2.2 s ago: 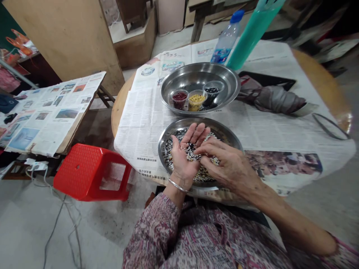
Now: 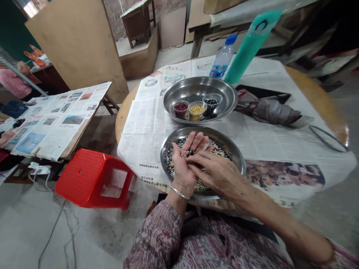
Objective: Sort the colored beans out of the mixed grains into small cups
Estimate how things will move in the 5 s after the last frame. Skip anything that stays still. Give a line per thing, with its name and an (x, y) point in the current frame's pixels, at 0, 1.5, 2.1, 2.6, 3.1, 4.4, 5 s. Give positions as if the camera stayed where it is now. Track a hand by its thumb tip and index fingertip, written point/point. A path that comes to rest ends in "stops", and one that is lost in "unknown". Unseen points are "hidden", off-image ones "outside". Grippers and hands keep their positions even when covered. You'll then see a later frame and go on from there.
handful of black and white grains: (190, 155) (189, 159) (190, 160) (189, 160) (193, 163) (184, 154) (187, 154)
left hand: (174, 143)/(196, 135) (175, 144)/(197, 133) (171, 143)/(192, 134) (173, 143)/(190, 134) (180, 147)/(193, 138) (172, 136)/(188, 129) (172, 135)/(194, 126)
right hand: (192, 164)/(185, 164) (193, 163)/(190, 165) (213, 167)/(211, 171) (200, 162)/(195, 161) (199, 160)/(196, 162) (214, 158)/(209, 153) (200, 157)/(193, 151)

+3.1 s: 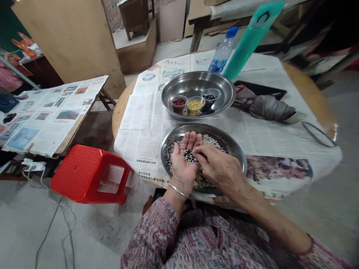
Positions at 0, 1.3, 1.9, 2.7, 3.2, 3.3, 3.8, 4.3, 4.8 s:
handful of black and white grains: (190, 157) (181, 148) (185, 148) (182, 152) (187, 155) (185, 156) (188, 156) (187, 159) (189, 160)
left hand: (177, 142)/(190, 133) (170, 131)/(186, 123) (170, 129)/(192, 120) (167, 133)/(187, 122) (175, 135)/(194, 126) (177, 135)/(195, 127) (180, 138)/(199, 128) (180, 141)/(196, 131) (182, 141)/(197, 132)
right hand: (196, 154)/(193, 156) (211, 152)/(206, 147) (198, 151)/(191, 145) (193, 150)/(188, 150) (196, 152)/(189, 150) (195, 153)/(187, 149) (190, 159)/(188, 160) (191, 156)/(189, 158) (189, 147)/(189, 150)

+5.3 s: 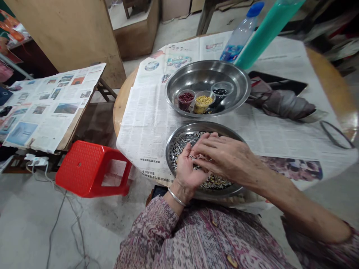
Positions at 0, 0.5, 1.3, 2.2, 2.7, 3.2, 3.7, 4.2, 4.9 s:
left hand: (190, 142)/(207, 134) (189, 143)/(202, 134) (190, 144)/(203, 144) (187, 144)/(206, 145) (184, 143)/(209, 138) (181, 142)/(205, 134) (184, 142)/(214, 133) (186, 143)/(216, 134) (181, 143)/(206, 133)
right hand: (195, 155)/(196, 156) (194, 156)/(195, 156) (197, 149)/(198, 152) (194, 153)/(196, 155) (206, 153)/(201, 154) (204, 168)/(200, 167) (208, 165)/(206, 165) (207, 165)/(205, 168) (219, 163)/(220, 170)

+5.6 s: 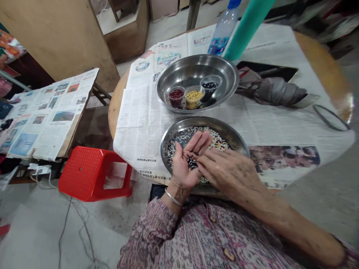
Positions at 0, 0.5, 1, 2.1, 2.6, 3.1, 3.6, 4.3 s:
handful of black and white grains: (192, 162) (189, 162) (194, 167) (195, 170) stops
left hand: (177, 141)/(201, 130) (174, 141)/(197, 131) (181, 144)/(205, 133) (182, 147)/(209, 141) (178, 146)/(201, 140) stops
right hand: (202, 162)/(198, 163) (209, 157)/(211, 163) (199, 164)/(193, 163) (208, 170)/(199, 167) (221, 163)/(221, 167) (205, 169)/(197, 167) (208, 164)/(211, 168) (200, 169)/(193, 165)

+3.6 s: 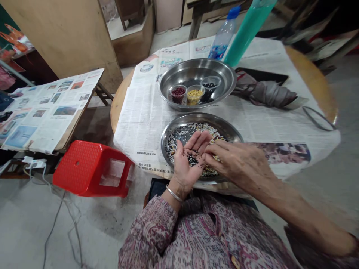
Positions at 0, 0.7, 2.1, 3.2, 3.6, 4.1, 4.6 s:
right hand: (207, 154)/(210, 159) (199, 159)/(192, 156) (201, 162)/(192, 158) (201, 155)/(200, 156) (205, 162)/(198, 158) (200, 165)/(193, 164) (204, 166)/(195, 162)

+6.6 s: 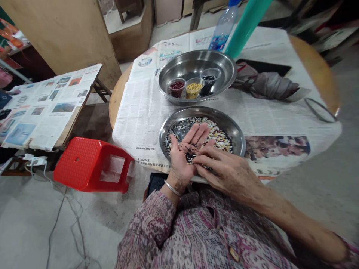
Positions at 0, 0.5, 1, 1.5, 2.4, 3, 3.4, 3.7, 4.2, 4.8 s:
handful of black and white grains: (190, 157) (191, 149) (191, 139) (191, 142) stops
left hand: (171, 134)/(200, 122) (173, 129)/(201, 117) (173, 120)/(200, 106) (172, 121)/(197, 107) (173, 122)/(198, 108) (173, 122)/(196, 109) (174, 123)/(200, 109) (173, 122)/(197, 109) (173, 123)/(200, 110) (170, 123)/(193, 108)
right hand: (198, 163)/(194, 165) (195, 159)/(191, 159) (195, 149)/(191, 148) (207, 149)/(203, 152) (201, 148)/(200, 153) (202, 144)/(195, 143) (197, 143)/(193, 143) (203, 140)/(200, 143) (199, 145)/(195, 145) (213, 142)/(211, 146)

